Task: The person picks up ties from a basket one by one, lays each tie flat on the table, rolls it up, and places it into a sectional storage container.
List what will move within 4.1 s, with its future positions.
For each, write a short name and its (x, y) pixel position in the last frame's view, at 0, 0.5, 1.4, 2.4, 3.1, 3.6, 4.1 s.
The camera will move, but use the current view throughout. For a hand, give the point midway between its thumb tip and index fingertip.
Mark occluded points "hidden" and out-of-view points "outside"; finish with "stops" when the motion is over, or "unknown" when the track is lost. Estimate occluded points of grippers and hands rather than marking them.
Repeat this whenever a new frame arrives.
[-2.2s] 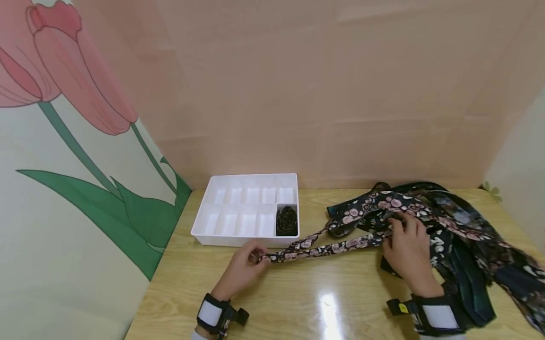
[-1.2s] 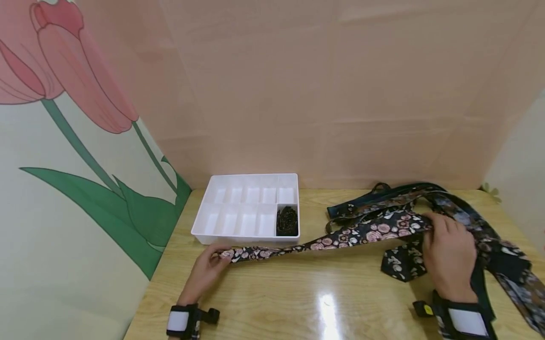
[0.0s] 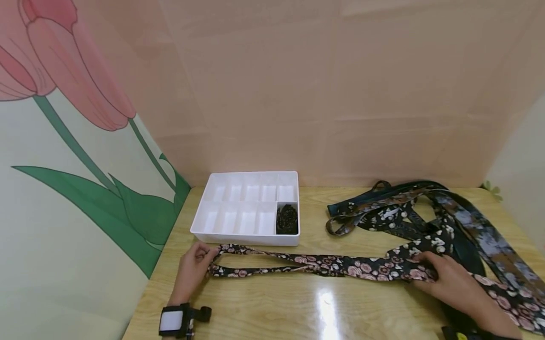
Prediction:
black tie with pink floral print: (349, 267) (350, 268) (348, 269) (346, 279) (345, 283) (344, 291) (343, 288)
left hand: (229, 252) (216, 252) (222, 252) (213, 255) (219, 259) (209, 249) (207, 248)
right hand: (426, 269) (431, 272) (435, 267) (466, 287) (466, 305) (458, 311) (461, 312)

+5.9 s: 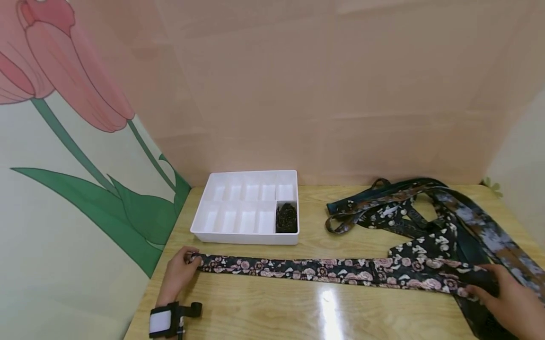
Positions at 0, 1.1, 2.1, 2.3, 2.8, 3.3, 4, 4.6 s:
black tie with pink floral print: (345, 272) (344, 272) (351, 272) (353, 272) (357, 273) (358, 273) (361, 273) (362, 273)
left hand: (212, 255) (213, 250) (228, 253) (228, 253) (241, 255) (245, 262) (248, 261) (258, 265)

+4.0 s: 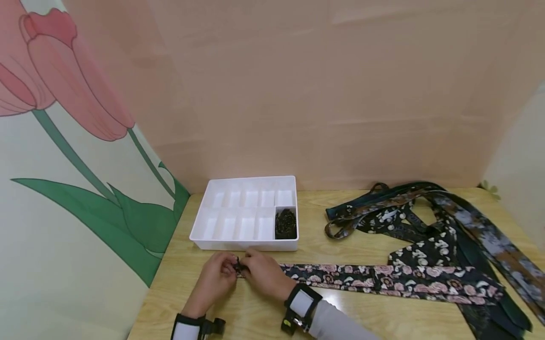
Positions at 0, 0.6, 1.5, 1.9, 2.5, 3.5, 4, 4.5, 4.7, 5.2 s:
left hand: (248, 268) (257, 272) (267, 272) (278, 269) (282, 274) (291, 278) (295, 279) stops
right hand: (254, 270) (264, 270) (272, 271) (278, 269) (288, 275) (295, 276) (298, 279) (302, 282) stops

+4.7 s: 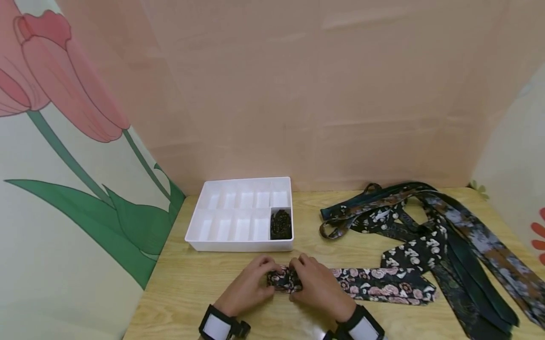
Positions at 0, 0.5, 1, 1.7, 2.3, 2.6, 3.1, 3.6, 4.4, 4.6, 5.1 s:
black tie with pink floral print: (356, 283) (356, 283) (352, 282) (351, 282) (288, 278) (288, 279) (291, 279) (292, 282) stops
left hand: (293, 281) (293, 280) (296, 278) (302, 282) (300, 279) (302, 279) (304, 281) (305, 284) (309, 281) (308, 281) (313, 282)
right hand: (302, 283) (301, 282) (301, 280) (303, 282) (304, 280) (305, 280) (306, 281) (306, 282) (313, 281) stops

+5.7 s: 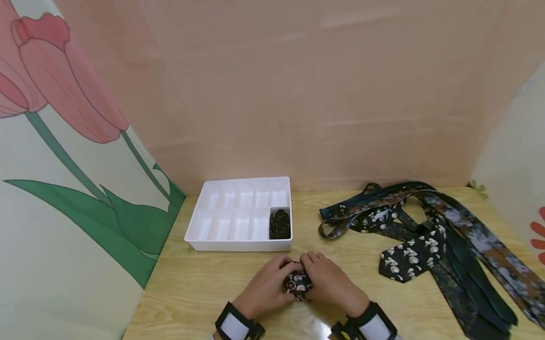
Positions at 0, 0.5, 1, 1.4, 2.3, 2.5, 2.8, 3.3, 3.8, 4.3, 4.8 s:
black tie with pink floral print: (298, 282) (299, 279) (297, 278) (300, 277) (296, 269) (297, 267) (297, 269) (269, 239) (257, 213) (259, 218) (260, 220)
left hand: (313, 282) (312, 268) (310, 277) (313, 264) (313, 270) (312, 270) (313, 271) (287, 240) (272, 215) (275, 220) (275, 224)
right hand: (315, 281) (316, 280) (312, 279) (318, 279) (315, 271) (315, 271) (314, 273) (314, 257) (314, 261) stops

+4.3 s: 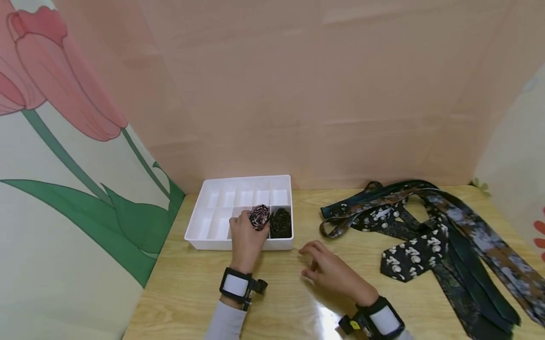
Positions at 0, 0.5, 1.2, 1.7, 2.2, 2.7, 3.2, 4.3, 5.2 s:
brown and blue-gray patterned tie: (447, 206) (447, 206) (447, 206) (446, 205) (434, 208) (415, 219) (390, 235) (359, 235) (351, 276)
left hand: (275, 219) (276, 223) (276, 225) (280, 227) (317, 243) (314, 239) (305, 243) (238, 242) (215, 248)
right hand: (315, 262) (315, 264) (319, 261) (335, 245) (326, 243) (358, 233) (409, 233) (450, 223) (427, 266)

